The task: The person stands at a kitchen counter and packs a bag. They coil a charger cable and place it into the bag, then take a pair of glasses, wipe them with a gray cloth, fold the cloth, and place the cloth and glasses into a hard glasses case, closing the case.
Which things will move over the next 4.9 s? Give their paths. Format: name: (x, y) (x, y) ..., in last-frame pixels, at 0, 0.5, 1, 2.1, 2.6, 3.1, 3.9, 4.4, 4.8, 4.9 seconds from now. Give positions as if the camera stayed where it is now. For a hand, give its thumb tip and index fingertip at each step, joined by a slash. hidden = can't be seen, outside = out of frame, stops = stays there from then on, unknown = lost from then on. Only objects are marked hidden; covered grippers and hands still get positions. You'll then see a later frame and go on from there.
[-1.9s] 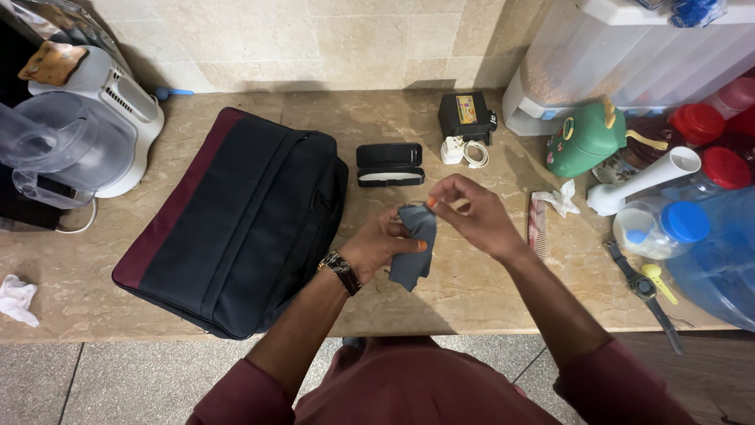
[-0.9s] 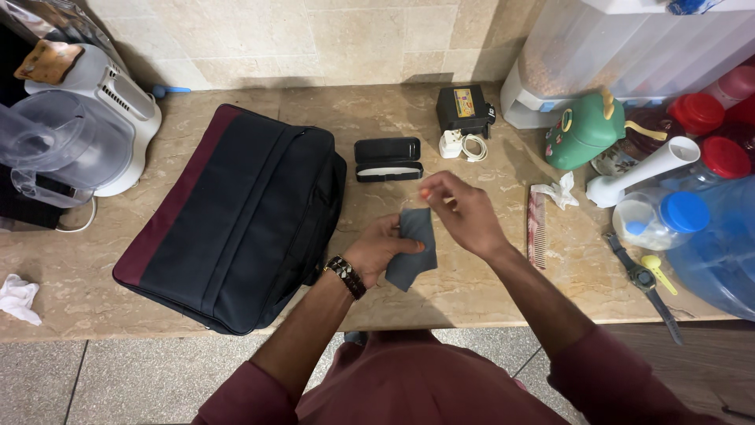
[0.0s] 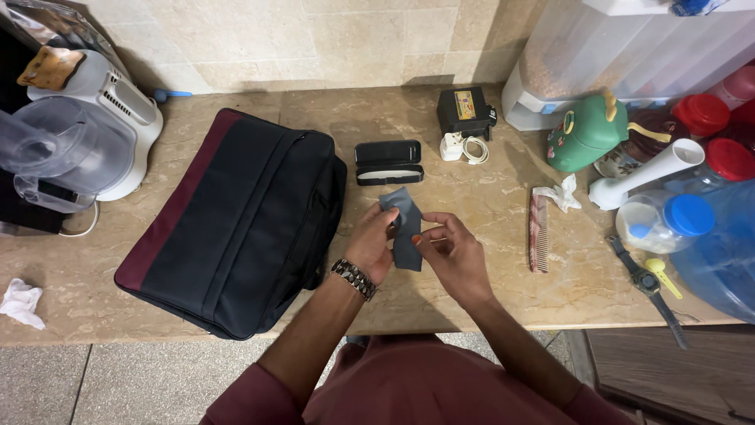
glasses wrapped in gray cloth: (405, 229) (411, 228) (405, 203) (413, 235) (424, 233) (428, 234) (413, 207) (418, 206) stops
left hand: (395, 209)/(403, 201) (403, 209)/(409, 202) (403, 216)/(409, 214) (398, 217)/(413, 215) (411, 213)/(422, 207) (407, 205)/(427, 212) (398, 196)/(412, 181) (396, 194)/(414, 192) (397, 190)/(411, 194) (407, 198)/(412, 194)
right hand: (417, 241)/(424, 217) (413, 237)/(408, 224) (412, 235)/(410, 216) (420, 237)/(421, 227) (422, 234)/(414, 225) (428, 232)/(415, 229) (441, 214)/(427, 212) (429, 224)/(434, 202) (437, 222)/(437, 209) (436, 223)/(436, 209)

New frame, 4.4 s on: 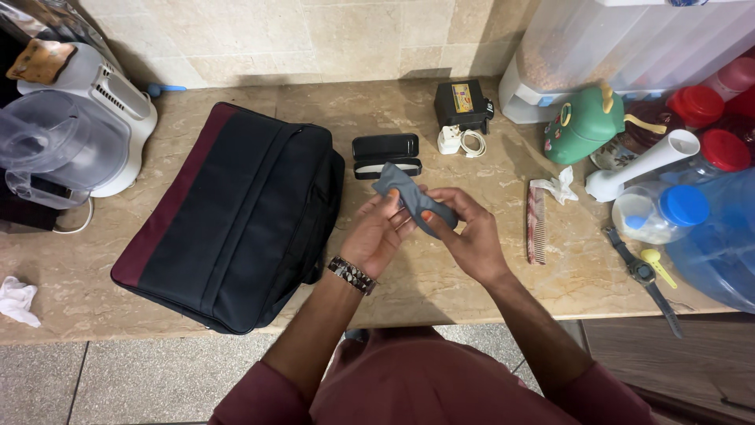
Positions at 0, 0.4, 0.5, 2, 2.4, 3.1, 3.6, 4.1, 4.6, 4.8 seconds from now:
glasses wrapped in gray cloth: (414, 199) (416, 204) (416, 204) (413, 237) (406, 231) (409, 227) (413, 227) (413, 221) (403, 207) (393, 199)
left hand: (392, 187)/(410, 185) (393, 184)/(408, 187) (403, 191)/(409, 188) (414, 240)/(414, 238) (411, 233)/(410, 230) (411, 229)/(411, 224) (399, 215)/(413, 213) (413, 229)/(412, 213) (407, 224)/(405, 211) (407, 213)/(397, 203)
right hand: (426, 217)/(431, 195) (434, 215)/(433, 202) (433, 216)/(433, 202) (428, 210)/(424, 190) (440, 210)/(427, 200) (441, 204)/(431, 200) (437, 206)/(429, 198) (436, 201)/(427, 192) (428, 209)/(419, 203) (410, 231)/(407, 216)

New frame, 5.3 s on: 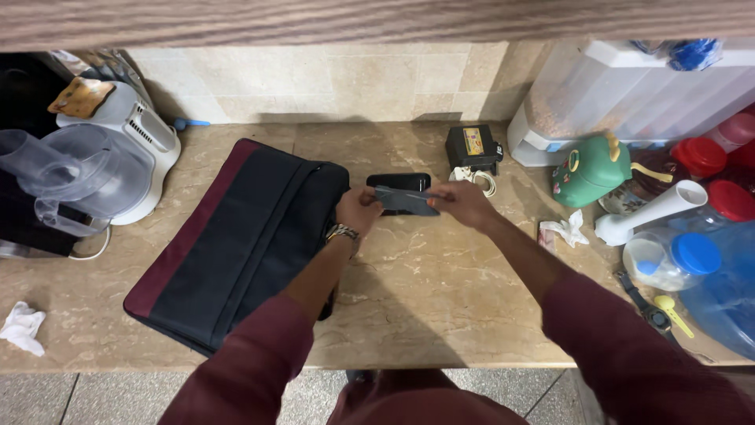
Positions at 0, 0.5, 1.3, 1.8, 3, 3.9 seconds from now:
glasses wrapped in gray cloth: (405, 201) (402, 211) (402, 213) (403, 213) (430, 229) (438, 226)
black hard glasses case: (399, 189) (399, 189) (399, 189) (401, 196) (434, 214) (449, 215)
left hand: (382, 205)/(379, 197) (376, 212)/(373, 200) (380, 219)/(374, 209) (375, 220)/(366, 200) (388, 225)/(386, 212) (384, 228)/(393, 206)
right hand: (430, 204)/(428, 196) (423, 205)/(420, 197) (423, 204)/(421, 195) (435, 207)/(437, 200) (472, 219)/(474, 192) (498, 232)/(490, 186)

